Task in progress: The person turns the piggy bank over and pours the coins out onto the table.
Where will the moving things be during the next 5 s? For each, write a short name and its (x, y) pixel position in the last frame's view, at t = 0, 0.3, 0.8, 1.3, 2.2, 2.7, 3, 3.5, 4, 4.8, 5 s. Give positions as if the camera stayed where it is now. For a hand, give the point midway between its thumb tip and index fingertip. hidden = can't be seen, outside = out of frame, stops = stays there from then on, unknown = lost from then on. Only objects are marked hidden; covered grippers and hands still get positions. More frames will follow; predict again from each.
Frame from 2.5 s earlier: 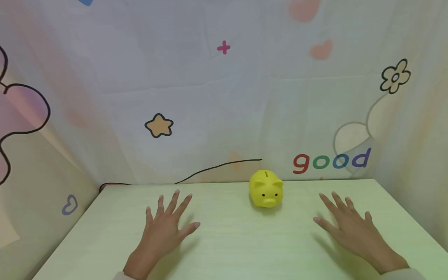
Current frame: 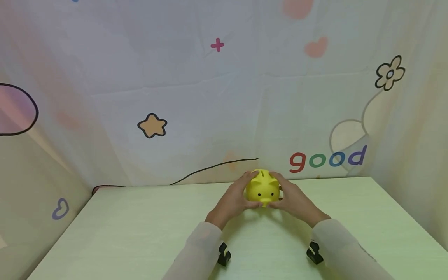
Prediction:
yellow piggy bank: (263, 188) (263, 189) (262, 191) (261, 191) (253, 196) (253, 202) (253, 202) (253, 201) (254, 205) (253, 211) (252, 210)
left hand: (260, 185) (259, 185) (259, 187) (257, 186) (254, 193) (253, 195) (251, 193) (252, 198) (252, 203) (252, 201) (251, 198)
right hand: (267, 186) (267, 186) (266, 189) (266, 188) (260, 192) (256, 201) (255, 200) (255, 192) stops

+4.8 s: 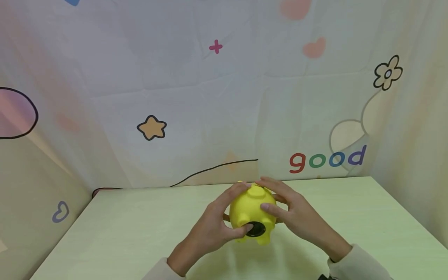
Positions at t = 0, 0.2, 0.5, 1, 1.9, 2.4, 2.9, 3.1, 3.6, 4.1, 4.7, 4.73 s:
black round plug: (255, 229) (254, 225) (252, 219) (255, 214) (257, 217) (256, 217) (256, 216) (255, 214) (256, 215) (258, 217) stops
left hand: (252, 201) (251, 199) (249, 193) (252, 200) (254, 211) (254, 212) (254, 212) (253, 210) (254, 211) (255, 213) stops
right hand: (257, 190) (257, 192) (254, 199) (258, 193) (258, 195) (260, 200) (262, 205) (259, 206) (256, 213) stops

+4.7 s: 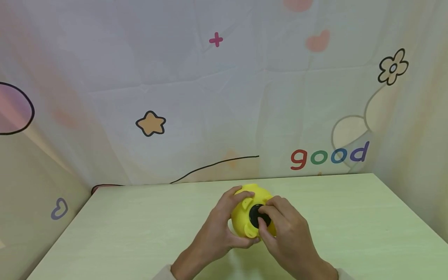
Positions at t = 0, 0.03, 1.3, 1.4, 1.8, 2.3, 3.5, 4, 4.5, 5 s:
black round plug: (260, 215) (260, 215) (260, 218) (261, 218) (262, 218) (261, 218) (274, 212) (298, 203) (316, 205) (325, 214)
right hand: (260, 211) (260, 211) (260, 213) (260, 213) (261, 213) (260, 213) (274, 206) (296, 197) (312, 198) (320, 205)

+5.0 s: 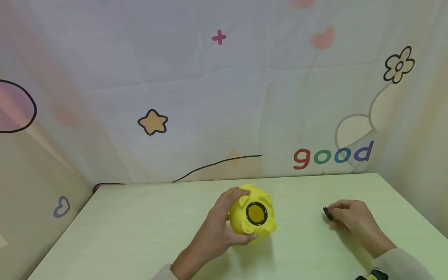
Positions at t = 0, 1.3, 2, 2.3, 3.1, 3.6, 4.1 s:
yellow piggy bank: (252, 212) (251, 213) (252, 216) (255, 217) (256, 216) (256, 218) (254, 221)
right hand: (323, 205) (301, 200) (267, 210) (263, 214) (263, 217) (264, 224) (263, 227)

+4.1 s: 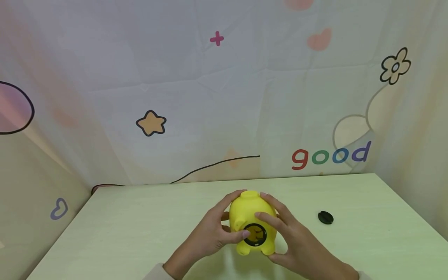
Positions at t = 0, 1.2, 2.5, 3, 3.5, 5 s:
left hand: (251, 206) (250, 213) (253, 216) (255, 223) (252, 216) (253, 216)
right hand: (261, 228) (259, 208) (259, 221) (259, 214) (262, 217) (261, 213)

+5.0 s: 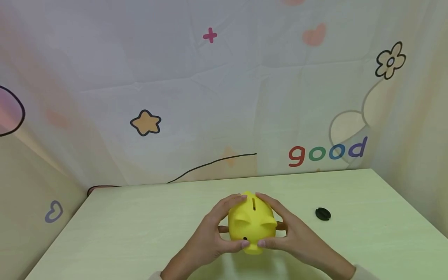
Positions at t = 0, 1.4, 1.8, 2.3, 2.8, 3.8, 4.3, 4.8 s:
yellow piggy bank: (252, 222) (253, 218) (251, 213) (249, 207) (253, 208) (253, 205) (253, 213) (253, 215)
left hand: (250, 214) (248, 203) (246, 205) (243, 195) (250, 190) (248, 206) (246, 195) (248, 198)
right hand: (257, 211) (255, 203) (246, 209) (250, 195) (262, 190) (255, 211) (256, 193) (256, 197)

